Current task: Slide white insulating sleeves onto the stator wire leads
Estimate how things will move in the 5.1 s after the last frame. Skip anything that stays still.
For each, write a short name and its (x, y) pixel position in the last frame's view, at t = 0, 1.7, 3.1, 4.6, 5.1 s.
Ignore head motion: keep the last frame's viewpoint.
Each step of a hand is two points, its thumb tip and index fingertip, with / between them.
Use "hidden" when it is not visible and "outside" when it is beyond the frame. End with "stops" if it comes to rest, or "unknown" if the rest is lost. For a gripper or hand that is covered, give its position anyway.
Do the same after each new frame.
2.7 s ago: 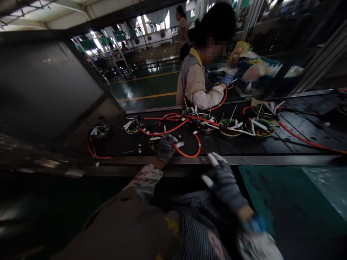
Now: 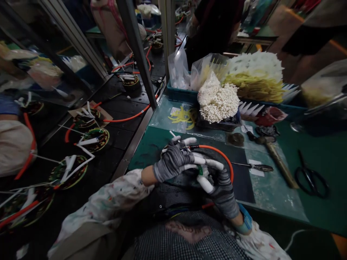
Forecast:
wound stator with orange cable: (182, 154) (176, 158) (177, 157) (179, 166) (186, 169)
curved yellow insulating strip: hidden hidden (198, 144) (177, 153) (183, 158)
left hand: (194, 164)/(200, 161) (173, 106)/(173, 107) (179, 161)/(174, 147) (175, 177)/(170, 153) (180, 179)/(178, 154)
right hand: (201, 176)/(206, 162) (201, 141)/(194, 143) (202, 134)/(190, 140) (185, 176)/(181, 166) (186, 172)/(192, 150)

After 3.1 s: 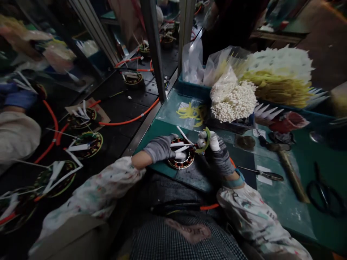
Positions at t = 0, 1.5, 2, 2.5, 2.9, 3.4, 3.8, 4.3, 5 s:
wound stator with orange cable: (181, 154) (183, 163) (189, 167) (197, 163) (203, 163) (189, 152) (184, 149) (185, 150) (186, 150)
curved yellow insulating strip: (206, 142) (182, 149) (188, 155) hidden hidden hidden hidden hidden hidden
left hand: (183, 158)/(178, 143) (177, 173)/(175, 148) (182, 176)/(184, 150) (195, 171)/(193, 144) (195, 171)/(200, 144) (187, 165)/(190, 137) (181, 161)/(190, 159) (189, 164)/(190, 157) (191, 166)/(188, 159)
right hand: (211, 132)/(198, 138) (188, 173)/(184, 163) (189, 169)/(198, 148) (198, 169)/(196, 153) (199, 172)/(194, 166) (192, 161)/(186, 157) (211, 138)/(209, 131) (233, 119)/(239, 119) (231, 158)/(232, 159)

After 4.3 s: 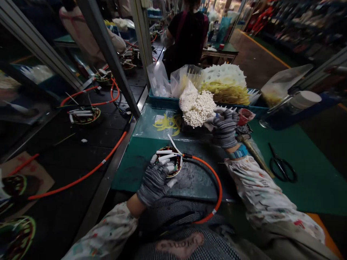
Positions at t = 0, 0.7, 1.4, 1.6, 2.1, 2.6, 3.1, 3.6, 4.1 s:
thin white cable tie: hidden (183, 178) (173, 168) (172, 169) (171, 172) (172, 175) hidden hidden hidden
left hand: (175, 175)/(174, 169) (178, 177)/(173, 171) (178, 175)/(175, 171) (178, 175)/(176, 169) (178, 176)/(175, 171) (176, 175)/(174, 172) (169, 179)/(170, 171) (170, 181)/(167, 174) (173, 177)/(169, 173)
right hand: (203, 123)/(207, 123) (206, 161)/(208, 162) (169, 164)/(171, 163) (170, 158)/(169, 161) (174, 168)/(173, 167) (178, 185)/(173, 189) (172, 156)/(170, 146) (191, 134)/(191, 129) (202, 129)/(202, 124)

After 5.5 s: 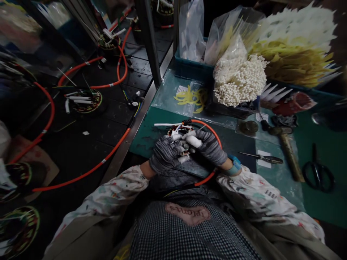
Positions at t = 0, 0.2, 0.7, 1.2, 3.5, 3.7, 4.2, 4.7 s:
wound stator with orange cable: (182, 139) (182, 140) (183, 140) (181, 140) hidden (182, 138) (188, 149) (192, 152)
small translucent glue bottle: (261, 118) (261, 118) (261, 118) hidden hidden (273, 120) (200, 166) (201, 166)
right hand: (187, 138)/(181, 140) (187, 145)/(185, 142) (186, 160)/(183, 156) (192, 129)/(186, 130) unknown

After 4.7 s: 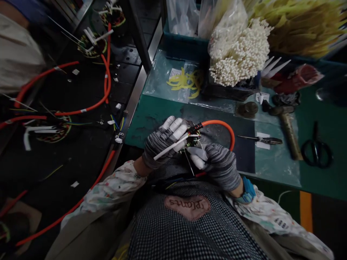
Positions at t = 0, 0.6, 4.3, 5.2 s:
wound stator with orange cable: (189, 139) (203, 125) hidden hidden
wound stator with orange cable: hidden hidden outside (185, 134)
small translucent glue bottle: (197, 152) (217, 138) hidden hidden
left hand: (184, 141)/(187, 128) (211, 119)/(208, 115) outside/(21, 248) (187, 142)/(184, 136)
right hand: (194, 153)/(193, 150) (211, 139)/(213, 136) unknown

